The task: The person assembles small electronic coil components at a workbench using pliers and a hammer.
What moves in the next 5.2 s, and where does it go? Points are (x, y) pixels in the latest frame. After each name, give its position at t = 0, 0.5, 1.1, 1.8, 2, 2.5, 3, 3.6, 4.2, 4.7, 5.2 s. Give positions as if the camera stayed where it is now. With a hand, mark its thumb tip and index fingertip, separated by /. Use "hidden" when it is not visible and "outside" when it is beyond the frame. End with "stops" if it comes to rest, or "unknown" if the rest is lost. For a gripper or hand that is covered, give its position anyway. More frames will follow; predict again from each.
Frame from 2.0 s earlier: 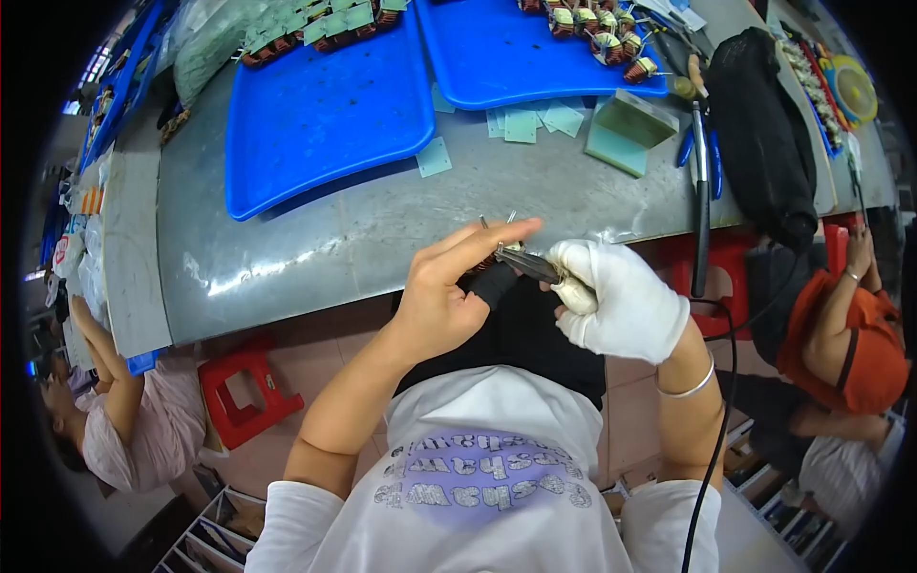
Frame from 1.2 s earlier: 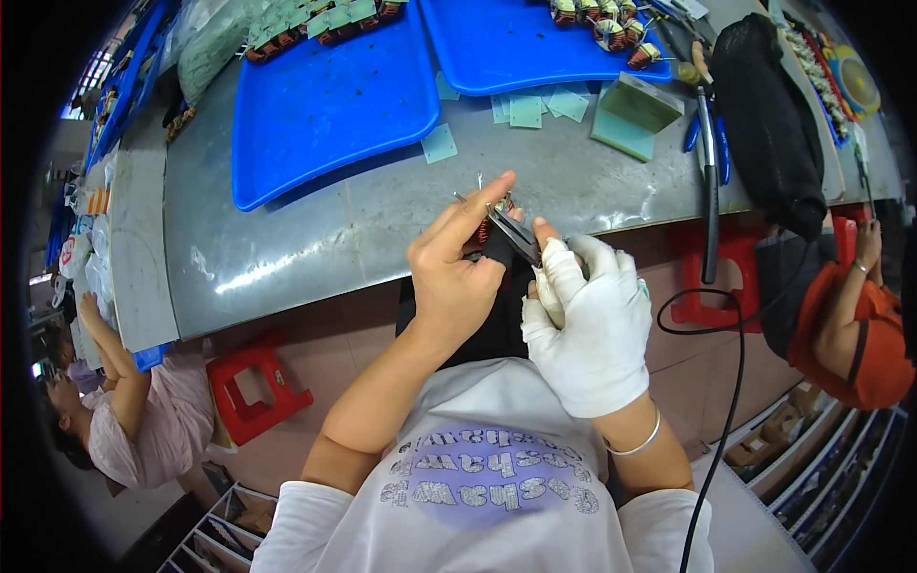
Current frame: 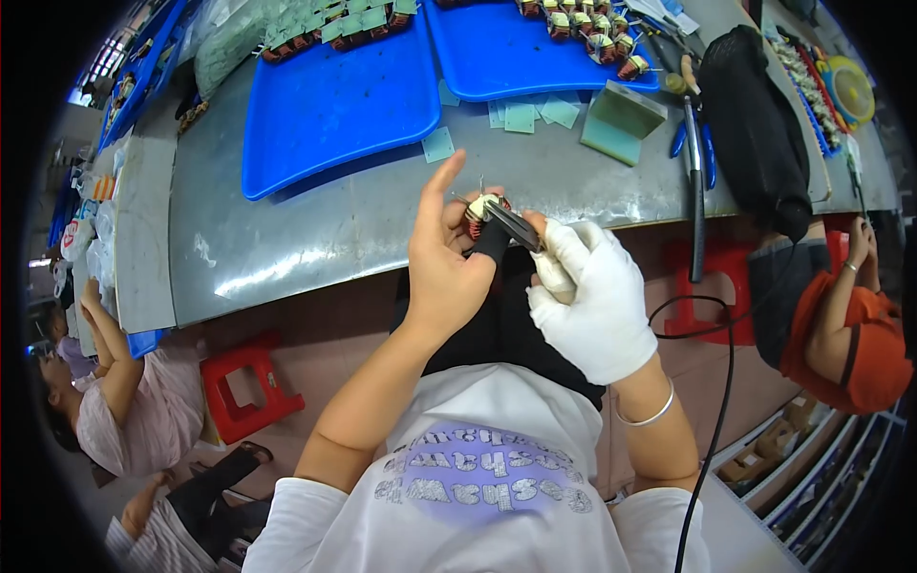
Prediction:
needle-nose pliers with white-wrapped handles: (536, 244) (573, 248) (566, 257) (582, 245) (586, 242) (578, 241) (576, 231) (578, 231) (580, 267) (574, 259) (562, 263)
copper toroidal coil with cream spacer: (486, 216) (494, 218) (505, 241) (528, 252) (529, 253) (519, 250) (529, 243) (521, 245) (513, 245) (503, 241) (494, 237)
left hand: (496, 229)/(468, 157) (503, 244)/(490, 183) (531, 271)/(505, 219) (538, 272)/(531, 206) (533, 277)/(528, 214) (528, 269)/(506, 220) (514, 232)/(514, 211) (499, 214)/(512, 201) (525, 260)/(533, 217) (527, 250)/(525, 214) (500, 239)/(520, 194)
right hand: (542, 283)/(535, 220) (570, 286)/(564, 226) (575, 288)/(564, 234) (527, 282)/(540, 247) (535, 271)/(543, 242) (536, 260)/(538, 237) (508, 268)/(540, 228) (528, 263)/(547, 223) (573, 298)/(569, 248) (568, 300)/(566, 248) (568, 300)/(569, 256)

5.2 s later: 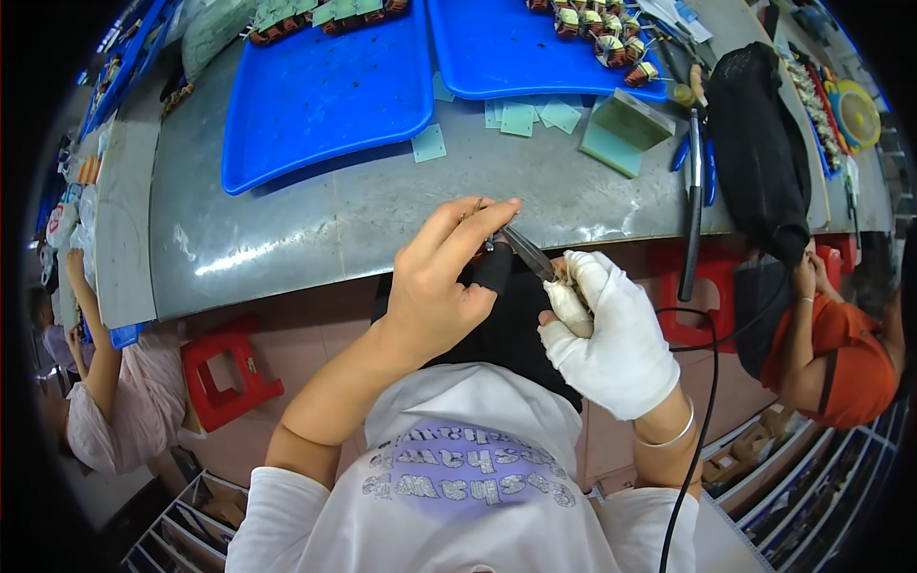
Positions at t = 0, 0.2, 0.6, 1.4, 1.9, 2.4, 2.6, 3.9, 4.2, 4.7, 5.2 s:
needle-nose pliers with white-wrapped handles: (552, 276) (546, 272) (544, 275) (540, 269) (546, 261) (529, 265) (524, 264) (536, 275) (538, 275) (534, 257) (522, 260)
copper toroidal coil with cream spacer: (483, 246) (478, 235) (477, 233) (473, 254) (472, 237) (472, 228) (472, 233) (484, 254) (485, 258) (472, 215) (475, 218)
left hand: (489, 248)/(513, 204) (482, 247)/(511, 203) (460, 269)/(504, 211) (465, 269)/(501, 220) (471, 254)/(497, 201) (486, 239)/(491, 182) (483, 240)/(496, 183) (485, 262)/(511, 219) (489, 265)/(516, 228) (485, 217)/(484, 164) (475, 234)/(488, 171)
right hand: (555, 315)/(560, 270) (550, 316)/(556, 271) (552, 311)/(554, 279) (553, 283)/(561, 269) (557, 300)/(562, 262) (543, 303)/(550, 267) (540, 295)/(549, 262) (547, 298)/(541, 263) (549, 314)/(534, 275) (543, 300)/(541, 233) (527, 307)/(533, 233)

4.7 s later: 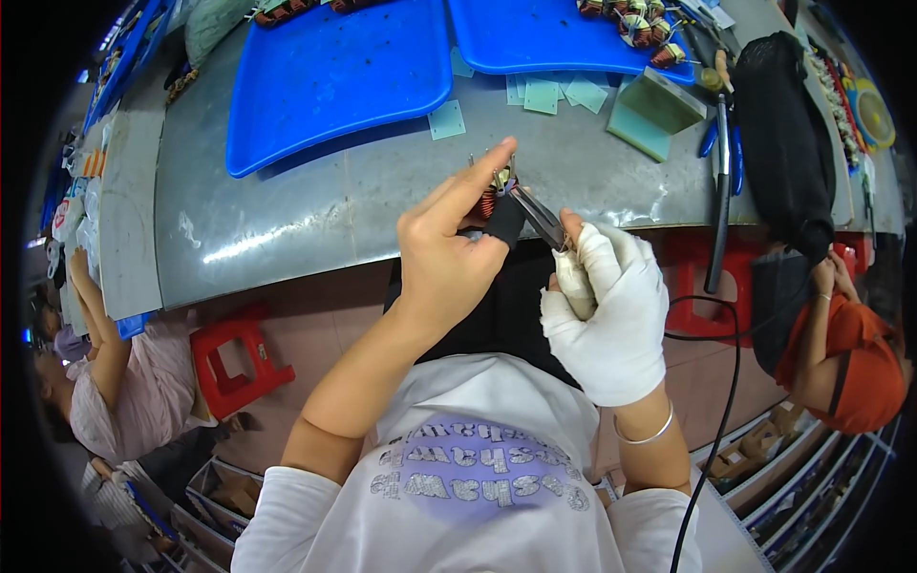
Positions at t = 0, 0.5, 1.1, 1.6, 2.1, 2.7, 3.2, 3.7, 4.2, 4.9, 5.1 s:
needle-nose pliers with white-wrapped handles: (560, 242) (547, 245) (538, 245) (535, 246) (543, 243) (548, 240) (547, 243) (582, 246) (581, 255) (583, 246) (582, 244)
copper toroidal coil with cream spacer: (494, 196) (498, 200) (495, 210) (490, 209) (493, 203) (501, 204) (503, 201) (516, 213) (526, 219) (522, 244) (520, 244)
left hand: (508, 199)/(508, 142) (497, 217)/(512, 150) (486, 223)/(503, 162) (491, 220)/(499, 165) (493, 217)/(509, 168) (489, 221)/(521, 170) (475, 242)/(520, 165) (515, 226)/(502, 145) (537, 254)/(527, 169) (544, 276)/(526, 198) (543, 274)/(516, 203)
right hand: (568, 289)/(568, 217) (551, 295)/(560, 216) (549, 282)/(546, 213) (549, 292)/(543, 213) (558, 293)/(542, 217) (559, 279)/(547, 216) (563, 288)/(545, 222) (596, 283)/(579, 225) (578, 297)/(576, 239) (596, 280)/(577, 230) (597, 268)/(576, 224)

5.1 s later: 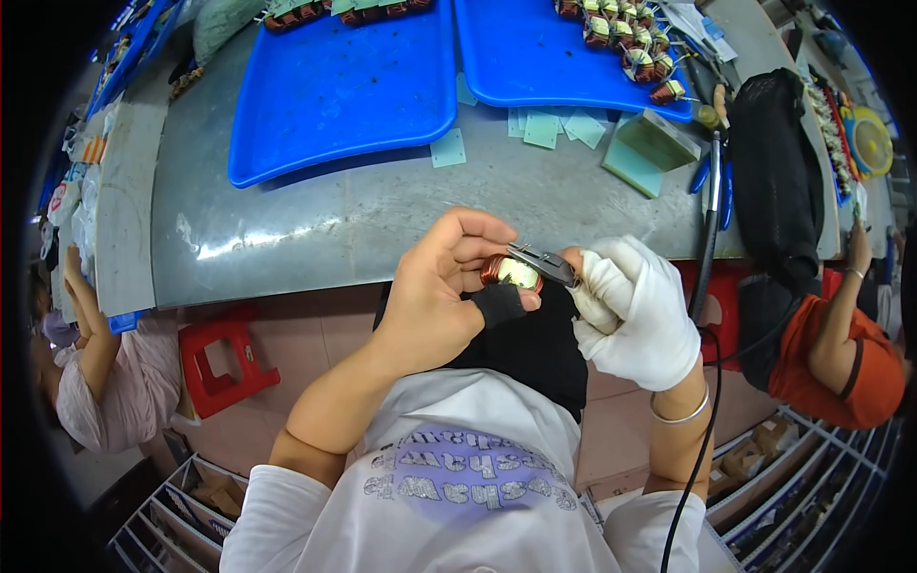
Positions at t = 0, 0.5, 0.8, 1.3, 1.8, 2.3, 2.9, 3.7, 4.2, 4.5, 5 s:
needle-nose pliers with white-wrapped handles: (570, 276) (608, 260) (587, 257) (604, 256) (595, 267) (652, 255) (657, 266) (628, 281) (601, 278) (603, 273) (608, 242)
copper toroidal coil with cream spacer: (512, 275) (507, 259) (539, 270) (546, 261) (551, 272) (603, 250) (607, 263) (586, 272) (567, 270) (566, 265) (569, 251)
small light green square base plate: (542, 132) (542, 132) (542, 132) (542, 132) (542, 132) (542, 132) (538, 172) (549, 228) (538, 232) (533, 238) (528, 242)
left hand: (532, 304)/(510, 235) (528, 283)/(520, 219) (539, 285)/(537, 224) (553, 287)/(538, 231) (546, 268)/(528, 234) (547, 165)/(525, 142) (527, 182)/(533, 153) (528, 258)/(547, 202) (521, 263)/(537, 208) (515, 266)/(536, 213) (511, 274)/(539, 211)
right hand: (583, 299)/(566, 257) (582, 301)/(587, 246) (533, 291)/(545, 256) (561, 267)/(555, 243) (517, 291)/(545, 255) (591, 260)/(607, 235) (600, 273)/(615, 238) (564, 282)/(594, 252) (545, 283)/(576, 257) (543, 280)/(573, 253) (550, 261)/(566, 239)

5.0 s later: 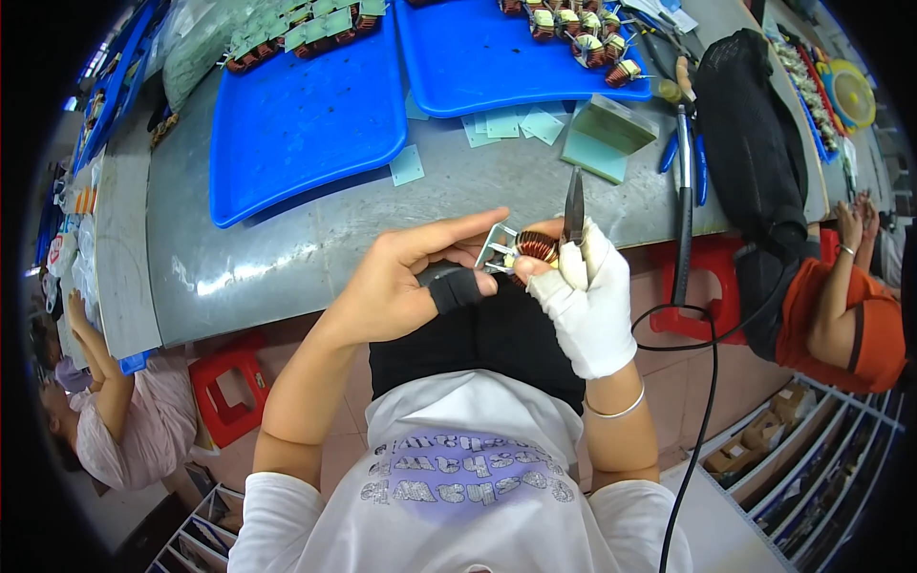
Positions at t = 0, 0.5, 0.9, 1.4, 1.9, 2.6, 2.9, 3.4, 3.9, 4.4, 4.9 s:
needle-nose pliers with white-wrapped handles: (572, 236) (556, 219) (546, 215) (537, 216) (544, 213) (533, 211) (528, 215) (537, 220) (529, 228) (526, 226) (558, 196)
copper toroidal coil with cream spacer: (533, 251) (522, 239) (515, 245) (513, 254) (515, 248) (511, 248) (509, 250) (504, 244) (504, 254) (502, 269) (499, 219)
small light green square base plate: (490, 248) (484, 250) (481, 261) (477, 273) (478, 261) (473, 265) (468, 269) (472, 253) (471, 269) (467, 273) (470, 206)
left hand: (480, 280)/(499, 215) (478, 273)/(495, 221) (470, 278)/(493, 231) (426, 283)/(486, 238) (481, 293)/(492, 227) (480, 293)/(481, 229) (479, 294)/(480, 231) (476, 288)/(478, 229) (456, 289)/(478, 239) (457, 291)/(480, 242) (482, 270)/(462, 178)
right hand: (513, 263)/(530, 239) (496, 246)/(520, 225) (490, 252)/(514, 236) (489, 260)/(508, 240) (486, 267)/(507, 227) (486, 272)/(502, 231) (483, 269)/(499, 235) (485, 264)/(500, 228) (487, 268)/(494, 239) (491, 260)/(494, 232) (495, 238)/(511, 188)

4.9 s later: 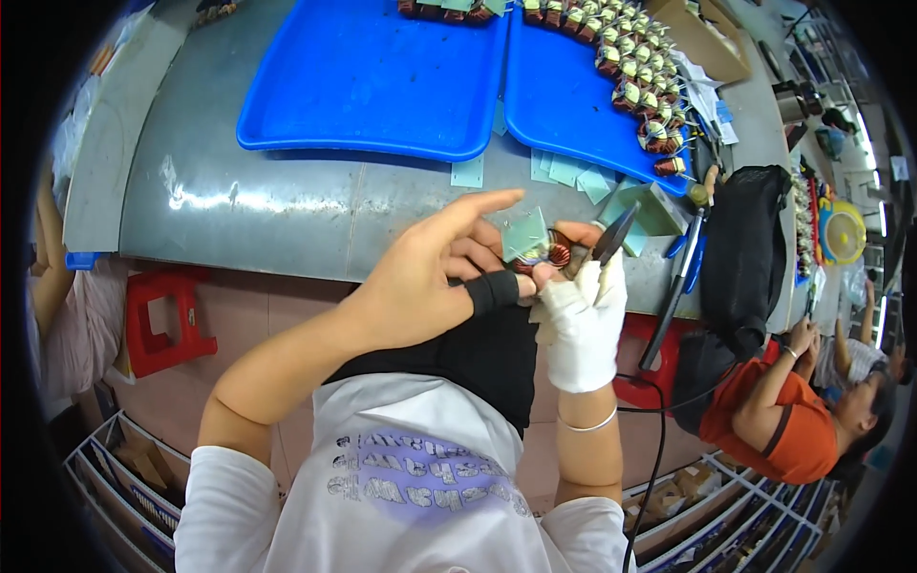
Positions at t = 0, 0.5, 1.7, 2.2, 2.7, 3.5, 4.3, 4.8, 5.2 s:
needle-nose pliers with white-wrapped handles: (600, 254) (609, 259) (500, 284) (568, 283) (564, 306) (585, 316) (558, 327) (558, 318) (573, 311)
copper toroidal coil with cream spacer: (543, 254) (490, 221) (476, 235) (487, 253) (489, 284) (481, 276) (491, 296) stops
small light green square base plate: (524, 233) (481, 194) (489, 217) (497, 229) (507, 262) (505, 266) (516, 299) (510, 289) (504, 282)
left hand: (515, 294)/(523, 204) (511, 242)/(505, 165) (468, 253)/(498, 200) (495, 258)/(509, 202) (506, 283)/(520, 241) (504, 287)/(515, 261) (508, 312)/(528, 291) (512, 306)/(522, 283) (524, 321)/(511, 271)
right hand: (534, 270)/(559, 230) (551, 248)/(591, 217) (493, 320)/(510, 267) (575, 304)/(579, 259) (587, 320)/(574, 283) (596, 332)/(595, 291) (560, 356)/(547, 309) (572, 335)/(560, 299) (568, 332)/(573, 287)

